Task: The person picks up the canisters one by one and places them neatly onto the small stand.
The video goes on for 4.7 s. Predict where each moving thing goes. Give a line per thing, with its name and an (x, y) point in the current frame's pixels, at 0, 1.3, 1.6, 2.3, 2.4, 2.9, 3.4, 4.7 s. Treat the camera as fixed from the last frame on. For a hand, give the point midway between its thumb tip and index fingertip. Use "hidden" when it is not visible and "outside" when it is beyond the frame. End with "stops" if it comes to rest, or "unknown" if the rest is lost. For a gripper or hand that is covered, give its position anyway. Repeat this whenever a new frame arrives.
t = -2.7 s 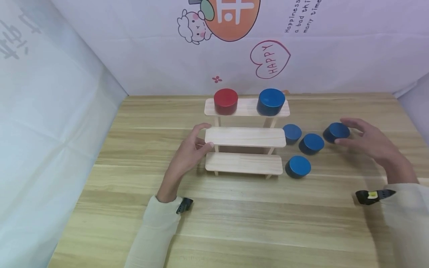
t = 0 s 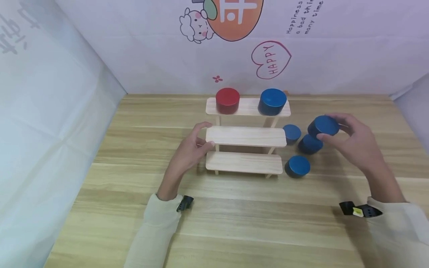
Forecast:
blue round metal canister: (323, 127) (293, 132) (285, 133) (259, 138) (254, 138) (236, 135) (230, 133) (225, 132)
right hand: (327, 124) (295, 131) (288, 132) (260, 137) (256, 137) (238, 133) (231, 131) (235, 134)

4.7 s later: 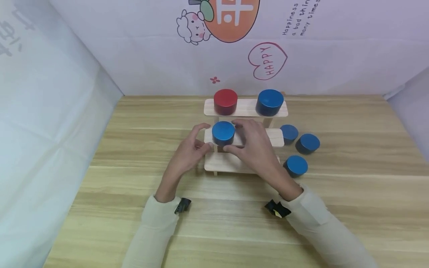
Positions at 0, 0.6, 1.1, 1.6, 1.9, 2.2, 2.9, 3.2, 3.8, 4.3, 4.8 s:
right hand: (233, 134) (254, 134) (280, 134) (305, 134) (317, 135) (325, 135) (335, 139) (328, 140) (312, 142) (308, 143) (312, 141)

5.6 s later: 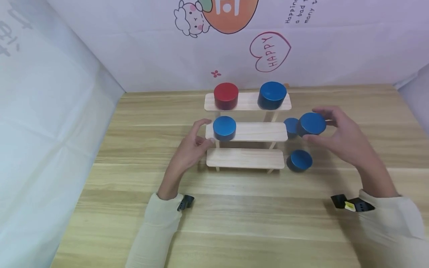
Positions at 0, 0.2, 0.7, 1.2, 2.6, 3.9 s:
blue round metal canister: (312, 125) (308, 125) (294, 129) (277, 128) (271, 127) (271, 127)
left hand: (216, 130) (216, 130) (216, 130) (216, 130) (216, 129) (211, 144)
right hand: (314, 123) (311, 124) (294, 129) (279, 126) (280, 128) (316, 124)

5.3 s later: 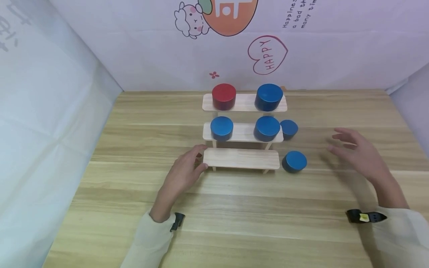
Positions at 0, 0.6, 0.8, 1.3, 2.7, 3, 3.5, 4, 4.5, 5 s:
blue round metal canister: (289, 130) (289, 130) (289, 130) (289, 130) (291, 130) (295, 130) (304, 133) (306, 138) (304, 144) (284, 154)
right hand: (336, 137) (324, 130) (316, 129) (302, 129) (294, 128) (298, 127) (307, 129) (311, 135) (308, 142) (288, 153)

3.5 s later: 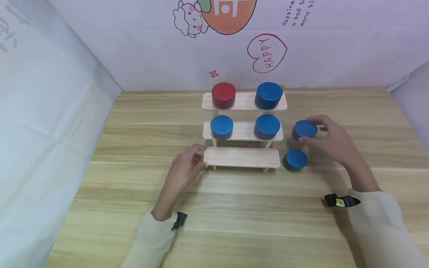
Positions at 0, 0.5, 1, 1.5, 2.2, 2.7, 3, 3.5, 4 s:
blue round metal canister: (304, 131) (307, 136) (304, 142) (285, 153) (253, 161) (240, 162) (228, 159) (223, 156) (222, 155)
right hand: (307, 127) (311, 133) (308, 140) (288, 151) (255, 161) (242, 163) (231, 159) (225, 157) (224, 156)

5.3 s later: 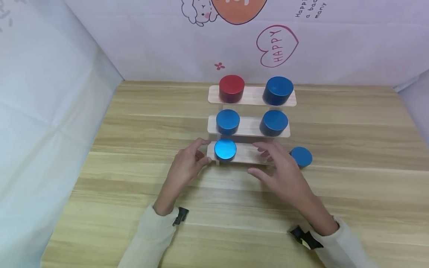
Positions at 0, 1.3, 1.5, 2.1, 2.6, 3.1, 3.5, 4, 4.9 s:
right hand: (255, 158) (322, 149) (326, 148) (328, 153) (317, 155) (306, 159) (304, 158) (306, 157) (302, 156)

